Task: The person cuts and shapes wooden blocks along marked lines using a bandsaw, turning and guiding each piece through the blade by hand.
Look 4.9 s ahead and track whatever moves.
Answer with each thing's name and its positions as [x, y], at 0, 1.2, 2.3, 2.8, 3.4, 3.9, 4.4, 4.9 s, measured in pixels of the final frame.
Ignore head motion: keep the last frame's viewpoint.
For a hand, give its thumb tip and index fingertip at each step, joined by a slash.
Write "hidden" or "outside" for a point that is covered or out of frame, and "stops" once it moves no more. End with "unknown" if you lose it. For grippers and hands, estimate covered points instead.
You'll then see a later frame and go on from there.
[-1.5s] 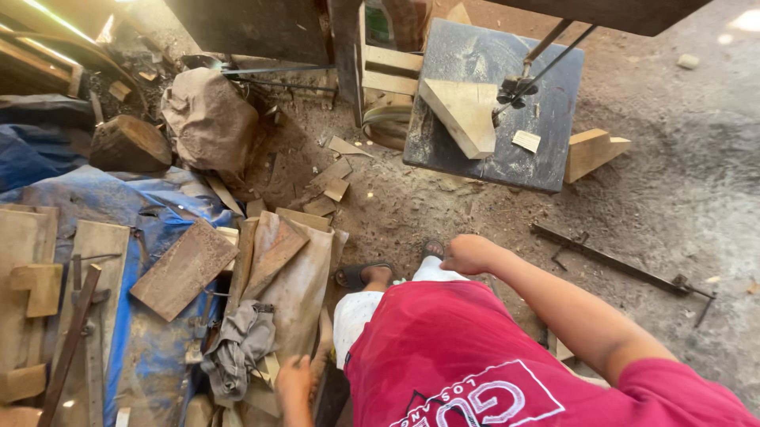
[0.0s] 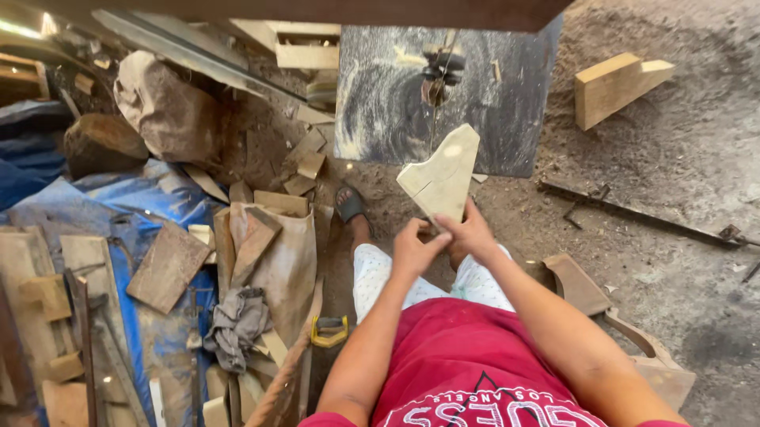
pale wooden block with a curved edge: [442, 178] [440, 147] [435, 144] [431, 143] [426, 141] [420, 136] [417, 137] [414, 139]
left hand: [442, 234]/[418, 222] [431, 188]/[403, 158] [415, 173]/[397, 153] [412, 170]/[393, 150] [406, 169]/[387, 151] [402, 165]/[384, 147] [398, 162]/[381, 144] [390, 159]/[376, 139]
right hand: [440, 218]/[449, 194] [458, 194]/[470, 146] [450, 192]/[465, 145] [446, 190]/[460, 143] [442, 186]/[453, 141] [440, 180]/[449, 134] [436, 180]/[446, 134] [428, 184]/[443, 141]

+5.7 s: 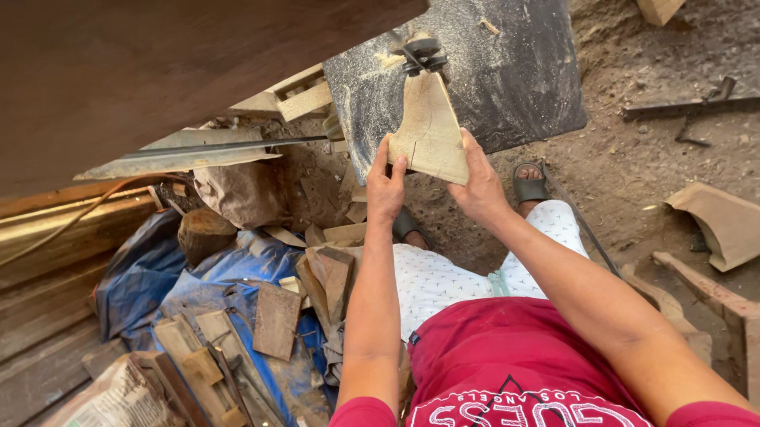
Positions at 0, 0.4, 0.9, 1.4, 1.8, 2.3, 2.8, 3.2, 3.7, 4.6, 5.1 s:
pale wooden block with a curved edge: [429, 133] [429, 134] [432, 132] [432, 130] [432, 131] [426, 128] [400, 176] [439, 170] [436, 167] [432, 169] [423, 165]
left hand: [405, 157]/[392, 136] [401, 154]/[389, 131] [402, 141]/[390, 122] [402, 133]/[393, 111] [400, 128]/[392, 107] [395, 123]/[389, 102] [404, 223]/[373, 195] [437, 221]/[407, 194] [436, 218]/[402, 193] [436, 219]/[402, 194] [432, 213]/[398, 189]
right hand: [451, 178]/[464, 127] [443, 180]/[461, 134] [443, 181]/[468, 142] [435, 178]/[465, 141] [439, 182]/[460, 147] [431, 180]/[450, 144] [442, 201]/[439, 156] [487, 198]/[477, 151] [488, 195]/[475, 146] [485, 190]/[470, 141] [476, 186]/[458, 137]

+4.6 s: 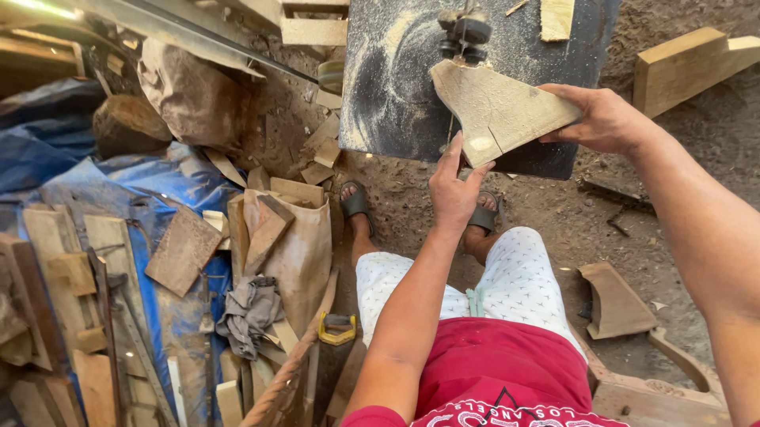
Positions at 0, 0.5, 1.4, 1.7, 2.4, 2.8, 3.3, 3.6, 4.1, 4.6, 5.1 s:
pale wooden block with a curved edge: [496, 110] [488, 104] [501, 115] [500, 113] [501, 119] [503, 117] [505, 110] [509, 110] [514, 111] [521, 104] [523, 96]
left hand: [491, 164]/[461, 132] [487, 157]/[456, 126] [485, 164]/[461, 124] [484, 165]/[461, 122] [482, 164]/[461, 119] [480, 159]/[463, 112] [475, 148]/[453, 114] [474, 135]/[459, 109] [475, 125]/[463, 101] [482, 110]/[471, 85] [483, 99]/[476, 75]
right hand: [546, 140]/[540, 88] [540, 134]/[530, 81] [531, 163]/[544, 110] [528, 167]/[544, 117] [523, 169]/[544, 119] [521, 167]/[547, 119] [513, 164]/[543, 122] [517, 162]/[550, 122] [520, 160]/[556, 123] [521, 155]/[563, 119] [516, 147]/[559, 113]

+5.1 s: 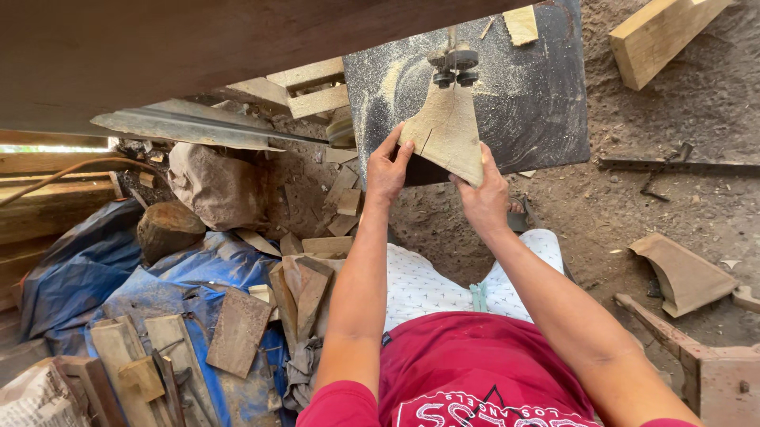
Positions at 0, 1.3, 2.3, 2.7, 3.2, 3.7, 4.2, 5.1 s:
pale wooden block with a curved edge: [445, 133] [428, 115] [422, 111] [421, 111] [423, 113] [430, 109] [430, 104] [427, 101]
left hand: [412, 141]/[403, 123] [396, 123]/[386, 107] [398, 131]/[384, 116] [397, 133]/[383, 119] [398, 137]/[384, 124] [403, 136]/[390, 123] stops
right hand: [451, 176]/[478, 140] [438, 153]/[464, 116] [442, 147]/[457, 105] [444, 142]/[453, 101] [449, 140]/[454, 97] [455, 137]/[460, 93] [460, 132]/[462, 86] [463, 127]/[459, 83]

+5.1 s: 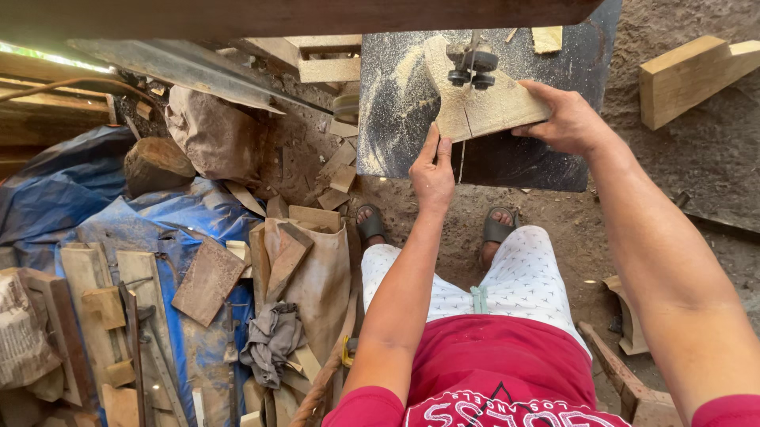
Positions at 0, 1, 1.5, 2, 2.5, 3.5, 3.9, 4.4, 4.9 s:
pale wooden block with a curved edge: [477, 102] [469, 101] [467, 97] [457, 96] [446, 101] [459, 92] [460, 88] [473, 103] [481, 101]
left hand: [447, 139]/[434, 123] [445, 143]/[431, 130] [448, 140]/[434, 130] [452, 143]/[428, 130] [447, 146]/[426, 141] [454, 142]/[423, 121] [457, 145]/[427, 122] [452, 145]/[434, 114] [449, 142]/[437, 106]
right hand: [514, 135]/[515, 84] [514, 124]/[504, 72] [516, 117]/[503, 67] [507, 109]/[490, 60] [502, 105]/[479, 71] [516, 107]/[501, 61] [519, 109]/[506, 63] [521, 131]/[515, 86] [516, 142]/[517, 96]

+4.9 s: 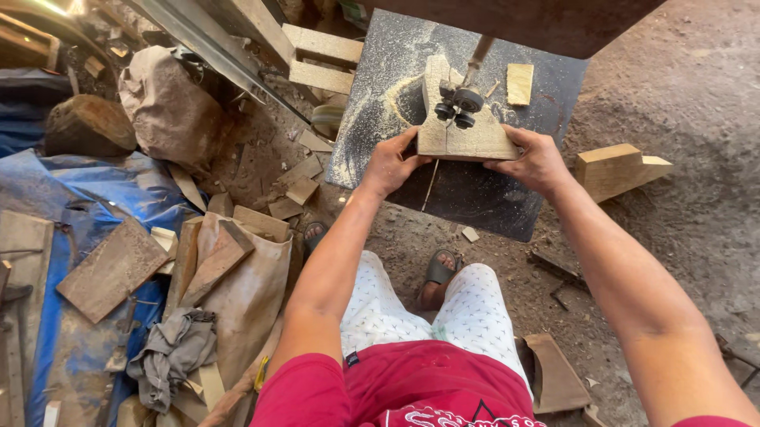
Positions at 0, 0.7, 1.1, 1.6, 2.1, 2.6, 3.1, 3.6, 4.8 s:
pale wooden block with a curved edge: [462, 127] [459, 128] [460, 126] [432, 102] [410, 156] [415, 260] [504, 283] [499, 173] [492, 159]
triangular wooden offcut: hidden hidden hidden [473, 137] [637, 218] hidden hidden hidden hidden
left hand: [429, 158]/[423, 125] [424, 151]/[423, 119] [424, 149]/[422, 113] [413, 142]/[418, 108] [383, 198]/[390, 177] [362, 270]/[379, 257] [474, 229]/[487, 241] [504, 230]/[483, 197] [473, 200]/[460, 190]
right hand: [488, 168]/[492, 128] [489, 164]/[497, 131] [484, 162]/[498, 131] [475, 168]/[492, 133] [616, 237]/[640, 233] [497, 289]/[508, 265] [516, 315]/[498, 285] [487, 197]/[508, 182] [507, 152]/[526, 127]

